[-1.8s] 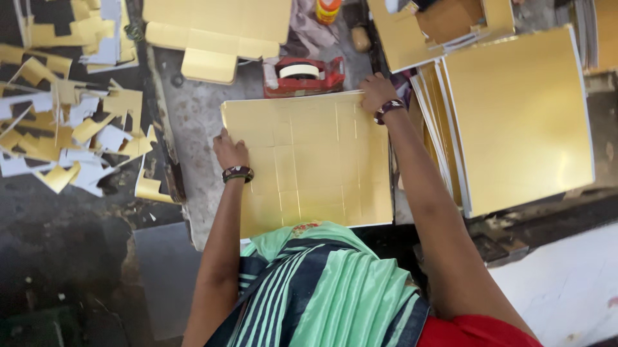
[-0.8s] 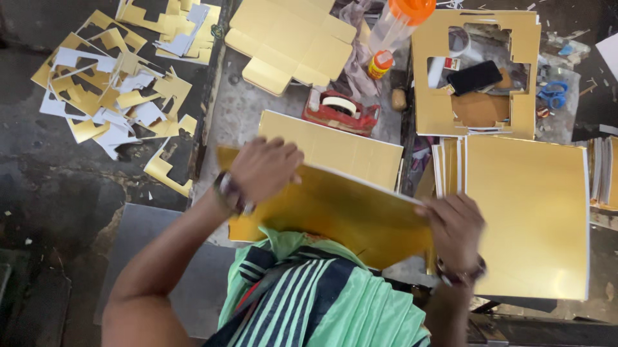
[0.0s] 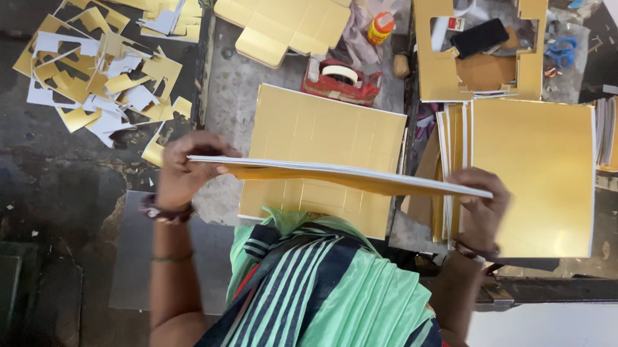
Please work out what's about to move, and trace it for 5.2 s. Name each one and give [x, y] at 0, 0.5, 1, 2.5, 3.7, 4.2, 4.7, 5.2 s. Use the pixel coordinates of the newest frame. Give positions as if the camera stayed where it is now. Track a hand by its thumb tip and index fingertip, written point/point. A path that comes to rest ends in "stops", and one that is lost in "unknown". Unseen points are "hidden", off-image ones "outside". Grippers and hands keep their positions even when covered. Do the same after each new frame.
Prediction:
stack of gold die-cut sheet frames: [338, 175] [337, 183] [380, 206] [374, 194] [389, 160] [386, 166] [389, 198] [368, 156]
stack of gold box blanks: hidden hidden hidden [376, 222] [397, 222] [371, 204] [362, 243] [354, 224]
left hand: [241, 164]/[237, 147] [233, 209]/[250, 177] [355, 242]/[381, 197] [362, 214]/[354, 202] [407, 178]/[394, 166] [327, 176]/[321, 165] [341, 204]/[328, 201] [322, 123]/[306, 123]
right hand: [449, 185]/[457, 173] [435, 196]/[440, 188] [458, 217]/[438, 200] [471, 142]/[435, 157] [441, 204]/[379, 181] [391, 223]/[340, 175] [367, 264]/[354, 216] [358, 259]/[319, 220]

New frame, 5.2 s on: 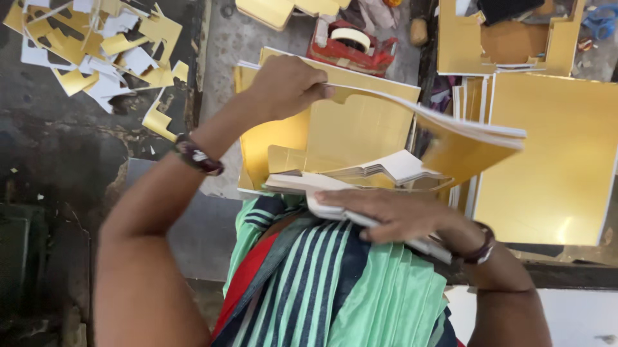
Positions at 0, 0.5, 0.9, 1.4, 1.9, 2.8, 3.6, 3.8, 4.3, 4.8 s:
stack of gold die-cut sheet frames: [377, 130] [327, 86] [318, 104] [318, 117] [318, 115] [319, 107] [335, 174] [330, 185] [485, 3] [510, 6]
stack of gold box blanks: [357, 202] [357, 142] [359, 162] [493, 30] outside outside stops
left hand: [329, 91]/[311, 91] [273, 90]/[233, 61] [277, 141]/[242, 125] [276, 137]/[245, 120] [279, 150]/[248, 132] [261, 140]/[237, 125] [243, 159]/[227, 134] [248, 161]/[243, 144] [376, 40]/[375, 36] [434, 39]/[426, 38]
right hand: [360, 239]/[320, 197] [353, 119]/[355, 111] [381, 154]/[373, 150] [601, 65]/outside outside [399, 94]/[408, 84] [421, 157]/[422, 147] [418, 159]/[416, 151] outside unknown

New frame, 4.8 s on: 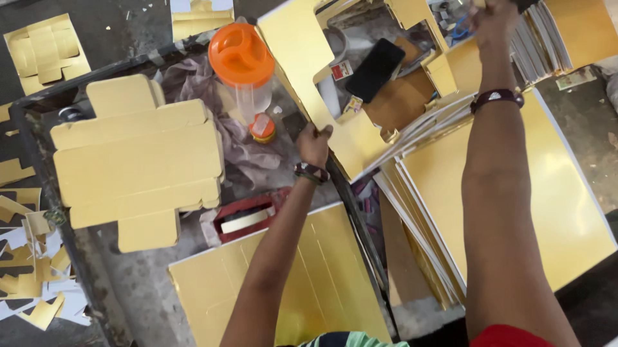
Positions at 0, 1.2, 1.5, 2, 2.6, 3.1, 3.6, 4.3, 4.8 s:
stack of gold die-cut sheet frames: [377, 72] [381, 172] stops
stack of gold die-cut sheet frames: [280, 289] [280, 289] [282, 294] [285, 293] outside outside outside outside outside
left hand: [331, 124]/[324, 123] [261, 269]/[250, 263] [270, 268]/[256, 260] [242, 238]/[225, 223] outside outside outside outside/[351, 335] outside

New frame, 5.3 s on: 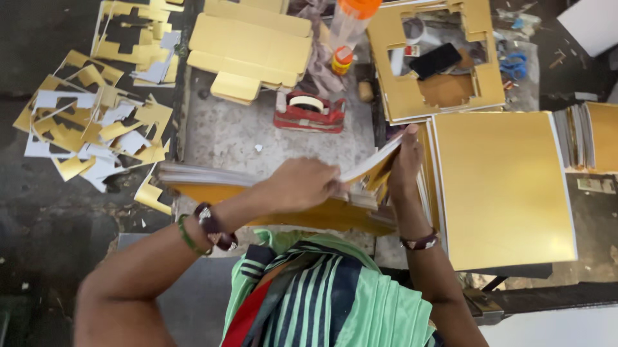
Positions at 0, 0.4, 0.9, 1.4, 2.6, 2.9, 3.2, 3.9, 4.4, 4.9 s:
stack of gold die-cut sheet frames: [295, 193] [291, 177] [308, 168] [313, 183] [330, 176] [325, 164] [331, 158] [319, 165] [323, 172] [315, 185]
stack of gold box blanks: hidden hidden [304, 198] [304, 206] [306, 226] [301, 221] [305, 211] [311, 213] [327, 244] [451, 144]
left hand: [343, 189]/[326, 184] [346, 154]/[326, 157] [285, 153]/[274, 151] [275, 185]/[267, 173] [265, 170]/[249, 135] [246, 185]/[246, 171] [252, 169]/[254, 166] [256, 166]/[252, 167] [266, 162]/[258, 165] [265, 177]/[244, 167]
right hand: [415, 128]/[394, 143] [345, 180]/[356, 165] [352, 179]/[334, 166] [346, 203]/[353, 194] [316, 207]/[298, 189] [314, 201]/[295, 180] [306, 185]/[302, 170] [305, 201]/[310, 173] [326, 254]/[314, 242] [544, 199]/[557, 184]

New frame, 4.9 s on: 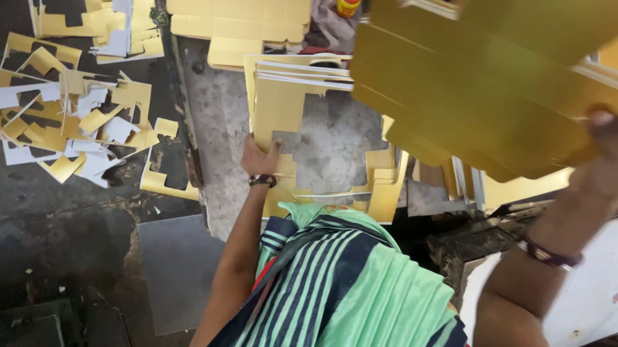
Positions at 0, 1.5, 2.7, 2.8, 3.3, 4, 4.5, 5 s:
stack of gold die-cut sheet frames: [326, 140] [326, 144] [335, 164] [330, 157] [314, 136] [353, 98] [351, 106] [339, 140]
stack of gold box blanks: [483, 77] outside outside stops
left hand: [278, 140]/[254, 134] [171, 22]/[158, 28] [280, 194]/[265, 183] [273, 187]/[255, 173] [219, 144]/[206, 131] [231, 122]/[225, 108] [240, 133]/[234, 118] [245, 154]/[244, 151]
right hand: [583, 119]/[596, 102] outside [413, 142]/[420, 116] [424, 140]/[425, 121] [413, 139]/[412, 128] [417, 112]/[418, 96] [403, 113]/[409, 104] [415, 138]/[412, 127]

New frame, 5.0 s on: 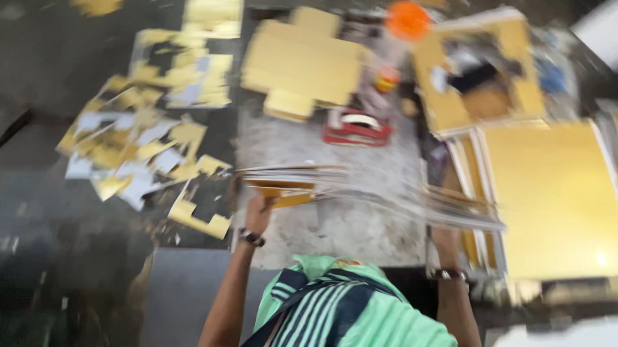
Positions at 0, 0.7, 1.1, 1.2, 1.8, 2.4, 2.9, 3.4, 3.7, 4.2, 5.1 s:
stack of gold die-cut sheet frames: [367, 198] [476, 83] [454, 76] [448, 84] [446, 96] [510, 59] [497, 84] [398, 178] [168, 219] [120, 171] outside
pile of gold cutout frames: hidden hidden [455, 90] [455, 90] [448, 100] [510, 63] [496, 79] [392, 160] [164, 216] [121, 169] outside
left hand: [277, 197]/[277, 194] [409, 130]/[408, 127] [400, 118]/[399, 116] [399, 118]/[396, 119] [400, 116]/[384, 116] [416, 100]/[408, 95] [361, 134]/[356, 121] [259, 232]/[264, 223] [111, 294]/[104, 287] [87, 210]/[82, 210] [14, 9]/[15, 7]
right hand: [440, 207]/[438, 197] [591, 81]/[596, 77] [533, 61]/[537, 60] [523, 68]/[527, 69] [513, 66]/[514, 74] [604, 64]/[605, 59] outside [480, 175]/[475, 170] [301, 209]/[298, 207] [175, 195]/[177, 184] outside

